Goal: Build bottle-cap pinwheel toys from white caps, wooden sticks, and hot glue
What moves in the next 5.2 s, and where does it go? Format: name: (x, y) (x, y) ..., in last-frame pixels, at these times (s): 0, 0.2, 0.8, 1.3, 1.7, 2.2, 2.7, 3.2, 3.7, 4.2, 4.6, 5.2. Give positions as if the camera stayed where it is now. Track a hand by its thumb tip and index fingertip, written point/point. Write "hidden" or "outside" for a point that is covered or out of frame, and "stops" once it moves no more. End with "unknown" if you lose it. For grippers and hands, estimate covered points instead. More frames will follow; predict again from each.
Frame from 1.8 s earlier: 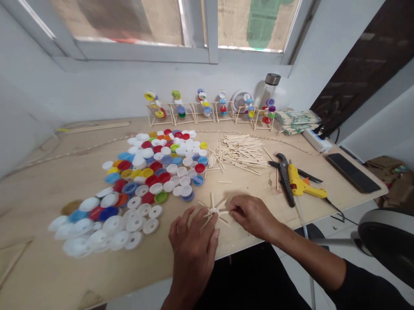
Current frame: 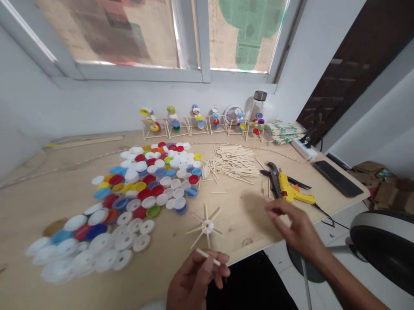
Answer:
yellow hot glue gun: (289, 191) (286, 190) (303, 182) (269, 230) (258, 256) (255, 260) (252, 260) (251, 254) (272, 227) (307, 181) (295, 185) (288, 188)
short wooden stick: (208, 257) (211, 257) (218, 248) (216, 249) (210, 252) (211, 253) (210, 252) (208, 251) (213, 254) (215, 254) (221, 254) (217, 253)
left hand: (217, 258)/(220, 264) (224, 258)/(223, 265) (226, 257)/(226, 251) (222, 263)/(223, 250) (215, 263)/(216, 252) (216, 264)/(216, 254) (216, 264)/(217, 254) (213, 263)/(215, 252) (217, 266)/(221, 254) (219, 266)/(222, 255) (226, 265)/(228, 256) (221, 266)/(226, 254)
right hand: (271, 215)/(266, 211) (294, 199)/(290, 191) (302, 191)/(303, 182) (266, 242)/(259, 239) (251, 270)/(260, 271) (248, 270)/(258, 270) (246, 268)/(256, 269) (243, 262)/(255, 265) (262, 240)/(268, 240) (302, 190)/(299, 184) (299, 193)/(297, 186) (300, 197)/(293, 184)

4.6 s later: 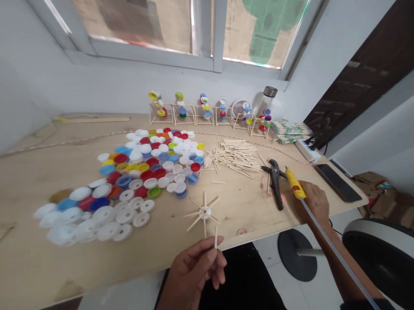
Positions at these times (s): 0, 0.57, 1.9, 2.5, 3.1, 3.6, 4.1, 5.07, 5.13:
yellow hot glue gun: (295, 184) (287, 187) (287, 192) stops
short wooden stick: (216, 238) (213, 237) hidden (212, 212) (213, 212) (213, 212) (213, 212) stops
left hand: (221, 248)/(222, 241) (216, 249)/(221, 240) (190, 229)/(195, 223) (191, 227)/(197, 219) (190, 226)/(198, 218) (190, 226)/(198, 218) (190, 226)/(199, 218) (208, 234)/(211, 213) (211, 234)/(211, 212)
right hand: (297, 192)/(296, 185) (298, 197)/(293, 183) (255, 210)/(250, 204) (215, 212)/(211, 215) (215, 211)/(211, 214) (216, 211)/(213, 215) (217, 211)/(212, 215) (233, 209)/(232, 192) (233, 207)/(233, 188)

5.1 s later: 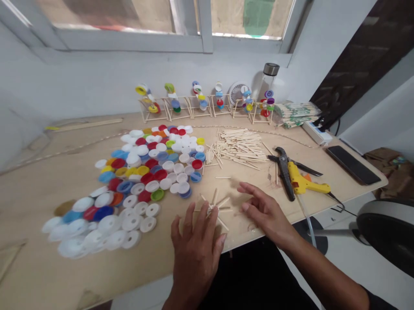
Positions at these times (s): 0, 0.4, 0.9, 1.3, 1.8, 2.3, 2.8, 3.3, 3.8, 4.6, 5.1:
right hand: (242, 204)/(240, 184) (325, 175)/(313, 185) unknown

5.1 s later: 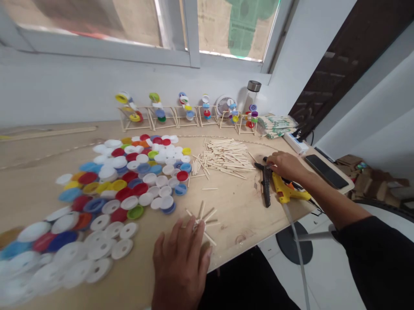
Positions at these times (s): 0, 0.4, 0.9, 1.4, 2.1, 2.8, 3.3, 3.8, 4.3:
right hand: (272, 166)/(269, 167) (272, 165)/(270, 168) (270, 164)/(271, 166) (284, 135)/(283, 140) (269, 168)/(267, 168) (275, 164)/(273, 167) (273, 173)/(272, 176) (265, 168)/(266, 170) (268, 171)/(268, 174)

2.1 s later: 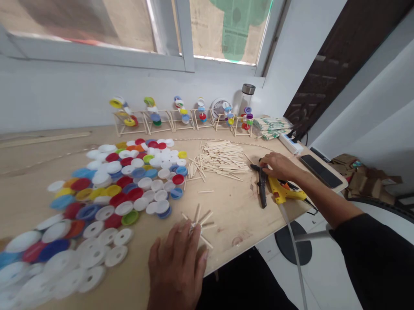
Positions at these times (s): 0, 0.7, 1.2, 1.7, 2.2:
right hand: (264, 169)/(262, 169) (269, 165)/(267, 168) (268, 174)/(267, 177) (260, 169)/(261, 171) (263, 172)/(263, 175)

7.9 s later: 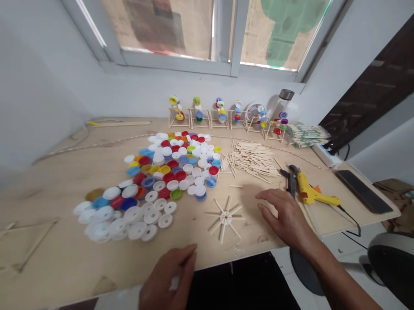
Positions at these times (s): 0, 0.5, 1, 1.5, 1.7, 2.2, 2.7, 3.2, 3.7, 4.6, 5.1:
yellow hot glue gun: (309, 192) (309, 192) (307, 188) (317, 189) (344, 180) (280, 226) (257, 237) (254, 230) (252, 228) (249, 222) (252, 219)
right hand: (262, 205)/(255, 200) (262, 181)/(258, 180) (320, 203)/(315, 190) (320, 199)/(316, 189) (330, 189)/(327, 183) (276, 234)/(268, 232) (256, 245)/(255, 242) (256, 239)/(260, 245) (252, 238)/(262, 245) (247, 231)/(255, 238) (250, 228)/(255, 234)

